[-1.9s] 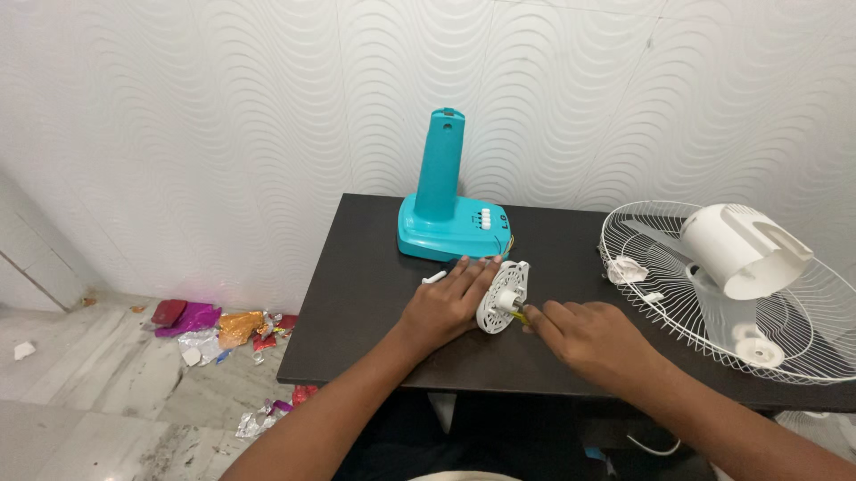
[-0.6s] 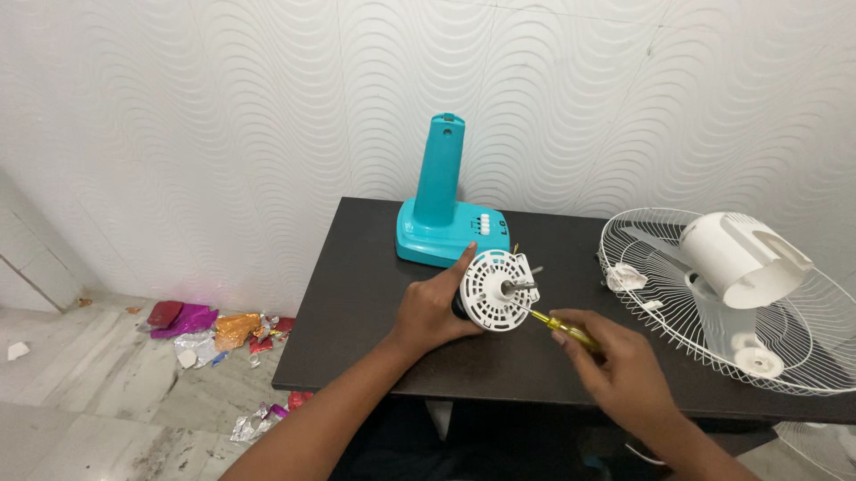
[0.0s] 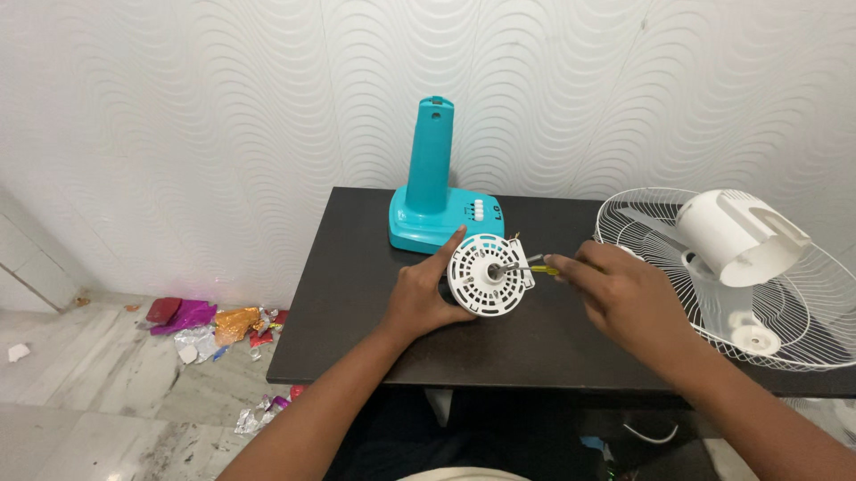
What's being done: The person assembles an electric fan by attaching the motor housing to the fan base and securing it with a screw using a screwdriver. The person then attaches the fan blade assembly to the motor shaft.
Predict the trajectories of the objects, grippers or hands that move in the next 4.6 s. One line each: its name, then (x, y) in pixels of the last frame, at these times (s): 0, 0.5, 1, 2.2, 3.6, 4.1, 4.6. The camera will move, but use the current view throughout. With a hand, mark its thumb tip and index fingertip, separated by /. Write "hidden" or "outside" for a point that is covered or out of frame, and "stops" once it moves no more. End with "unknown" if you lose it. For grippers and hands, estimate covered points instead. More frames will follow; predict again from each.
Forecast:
yellow screwdriver: (546, 270) (535, 266) (529, 257) (535, 290) (510, 285) stops
right hand: (573, 287)/(550, 260) (582, 280)/(542, 255) (547, 265)/(534, 252) (543, 301)/(534, 286) (536, 304)/(517, 282) (523, 298)/(523, 283) (518, 297)/(525, 287)

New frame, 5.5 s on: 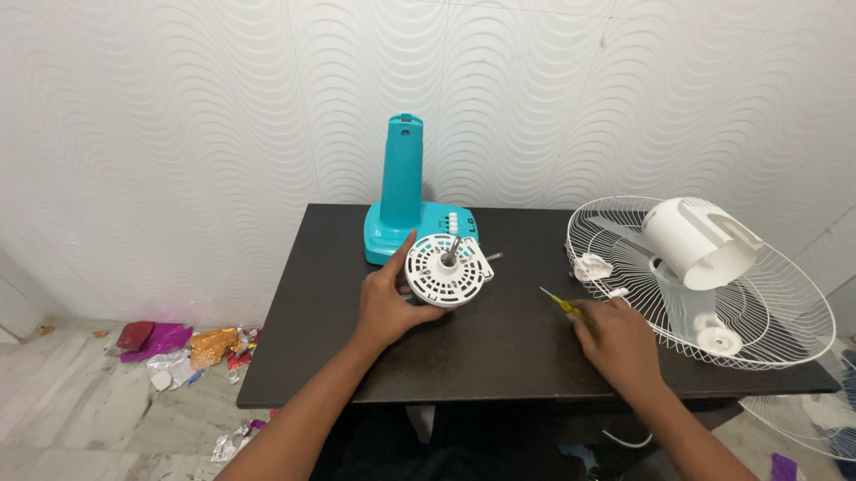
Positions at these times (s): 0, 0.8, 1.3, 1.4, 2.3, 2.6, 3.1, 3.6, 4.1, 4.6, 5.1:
fan motor with white vented front plate: (444, 273) (478, 268) (502, 260) (504, 260) (486, 279) (486, 279) (486, 279) (486, 279) (486, 279) (486, 279) (499, 281)
white plastic motor housing: (700, 242) (691, 232) (684, 231) (686, 229) (457, 249) (410, 271) (393, 284) (397, 288) stops
left hand: (450, 308)/(414, 228) (473, 291)/(466, 257) (506, 269)/(479, 241) (507, 265)/(479, 248) (444, 265)/(411, 228) (403, 297)/(378, 238) (385, 322)/(352, 255) (389, 322)/(355, 254) (386, 337)/(353, 260) (394, 334)/(353, 265) (400, 340)/(363, 260)
right hand: (574, 319)/(577, 304) (686, 240)/(733, 232) (696, 237)/(709, 227) (701, 237)/(713, 227) (497, 275)/(491, 251) (610, 251)/(617, 232) (681, 263)/(691, 249) (683, 260)/(696, 247) (666, 250)/(677, 230) (516, 255)/(530, 227) (511, 264)/(515, 252)

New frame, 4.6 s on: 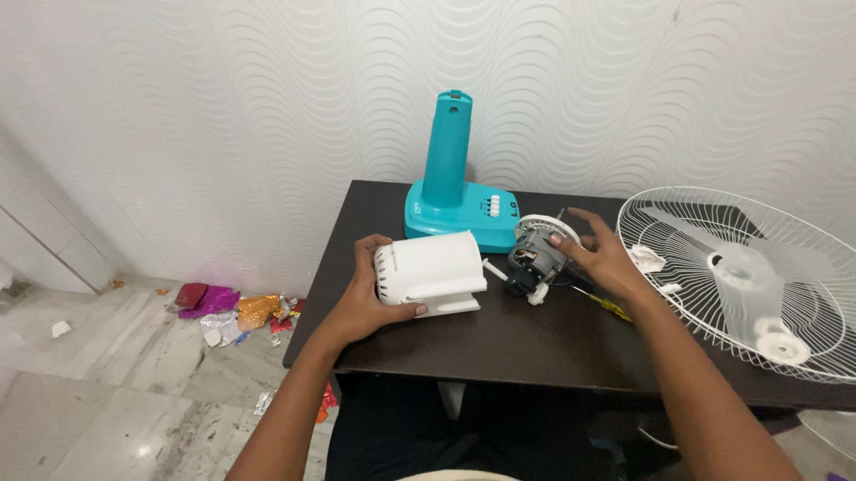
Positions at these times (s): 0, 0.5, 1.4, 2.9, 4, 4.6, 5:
fan motor with white vented front plate: (540, 253) (541, 252) (534, 253) (401, 232) (432, 235) (405, 238) (420, 241)
white plastic motor housing: (431, 274) (434, 268) (423, 256) (429, 272) (493, 271) (481, 270) (482, 271)
left hand: (426, 310)/(389, 239) (431, 315)/(399, 235) (421, 303)/(382, 232) (429, 322)/(391, 235) (499, 305)/(477, 234) (503, 306)/(464, 219) (502, 306)/(462, 219)
right hand: (555, 239)/(572, 212) (549, 248)/(554, 237) (539, 251)/(531, 226) (489, 279)/(509, 212) (491, 246)/(468, 209) (469, 270)/(458, 224) (465, 270)/(455, 228)

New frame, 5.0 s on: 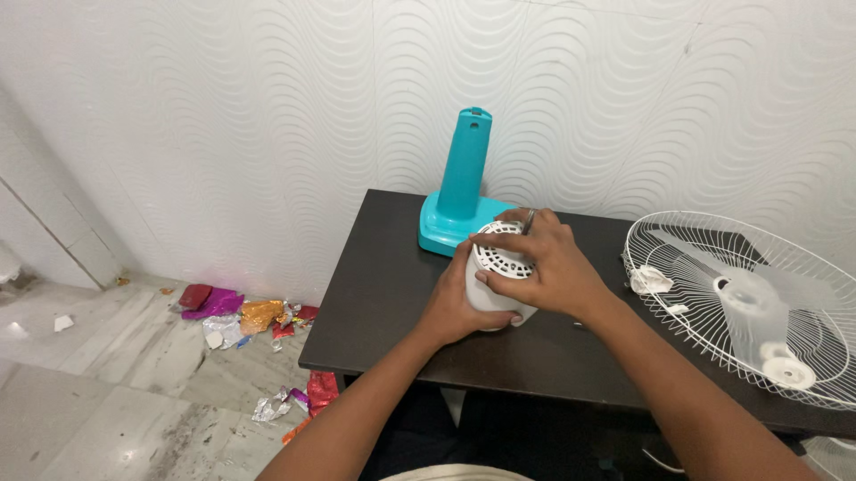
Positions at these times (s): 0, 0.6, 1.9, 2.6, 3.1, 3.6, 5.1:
fan motor with white vented front plate: (506, 255) (506, 259) (517, 294) (542, 265) (534, 259) (532, 256) (526, 252)
white plastic motor housing: (498, 286) (494, 287) (494, 307) (529, 298) (523, 286) (526, 283) (521, 280)
left hand: (517, 322)/(480, 233) (510, 326)/(482, 232) (517, 352)/(510, 265) (512, 327)/(499, 258) (538, 305)/(510, 222) (533, 301)/(504, 214) (528, 292)/(494, 209)
right hand: (484, 283)/(475, 242) (485, 284)/(478, 236) (491, 320)/(490, 265) (556, 324)/(531, 254) (525, 304)/(530, 246) (542, 290)/(524, 244) (536, 287)/(511, 258)

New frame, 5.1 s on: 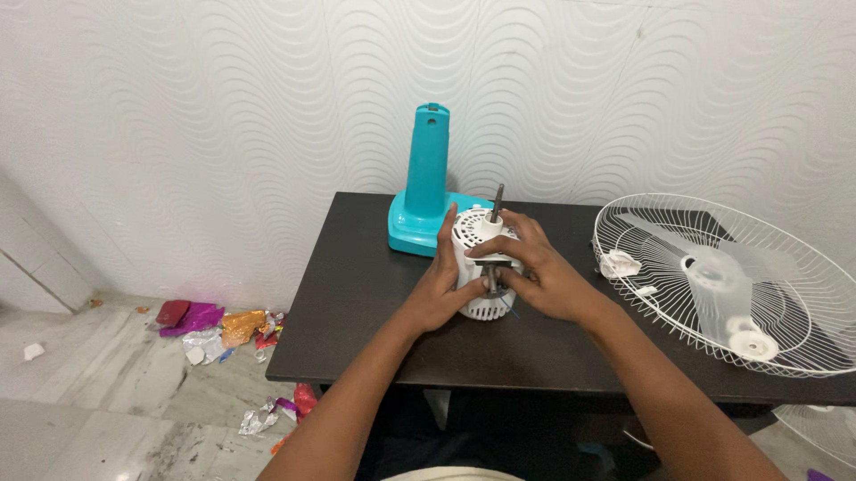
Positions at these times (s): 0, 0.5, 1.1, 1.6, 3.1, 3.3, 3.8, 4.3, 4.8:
fan motor with white vented front plate: (487, 244) (484, 244) (475, 238) (479, 237) (476, 238) (475, 238) (487, 246) (496, 259) (516, 294)
white plastic motor housing: (484, 273) (480, 270) (476, 272) (477, 274) (476, 273) (474, 271) (481, 270) (489, 277) (508, 266)
left hand: (492, 284)/(452, 204) (475, 282)/(468, 214) (485, 280)/(449, 208) (473, 257)/(456, 205) (486, 284)/(459, 235) (488, 284)/(428, 210) (471, 289)/(453, 222) (467, 263)/(459, 231) (499, 310)/(500, 235)
right hand: (499, 279)/(472, 252) (498, 277)/(486, 228) (485, 268)/(486, 246) (498, 255)/(495, 241) (480, 267)/(474, 244) (482, 265)/(476, 243) (518, 268)/(505, 256) (524, 270)/(508, 251) (538, 281)/(525, 242)

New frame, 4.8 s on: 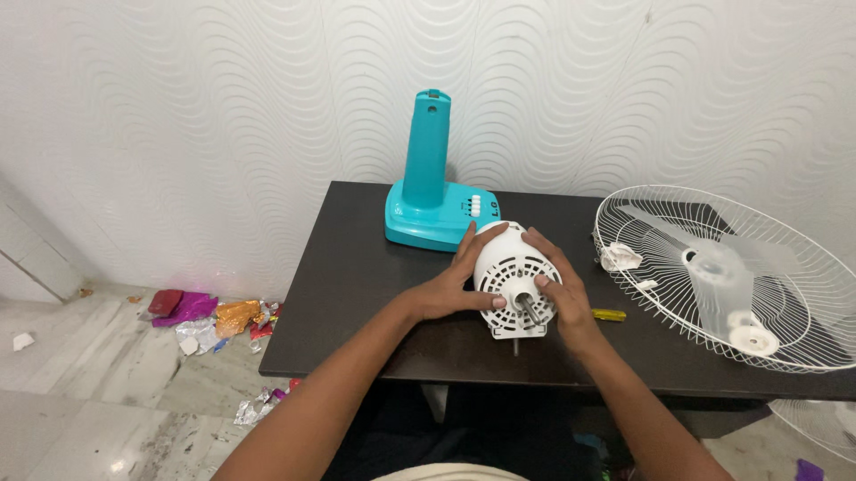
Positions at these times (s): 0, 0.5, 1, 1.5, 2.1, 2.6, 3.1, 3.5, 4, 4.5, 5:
fan motor with white vented front plate: (518, 290) (511, 284) (511, 276) (509, 270) (502, 263) (500, 264) (502, 255) (502, 253) (510, 266) (517, 286) (515, 268)
white plastic motor housing: (510, 262) (505, 258) (504, 254) (501, 255) (497, 253) (497, 259) (499, 255) (500, 258) (491, 255) (497, 262) (478, 262)
left hand: (500, 307)/(502, 229) (495, 288)/(492, 226) (497, 317)/(484, 221) (492, 303)/(487, 221) (486, 292)/(482, 222) (479, 280)/(479, 222) (483, 269)/(475, 221) (492, 299)/(472, 214) (494, 313)/(475, 217) (485, 281)/(450, 207) (454, 239)/(458, 231)
right hand: (540, 278)/(527, 238) (524, 283)/(525, 236) (527, 267)/(524, 235) (512, 300)/(524, 232) (509, 303)/(522, 232) (502, 317)/(522, 236) (509, 307)/(522, 239) (515, 299)/(528, 240) (517, 305)/(524, 245) (524, 307)/(526, 241) (531, 282)/(522, 255)

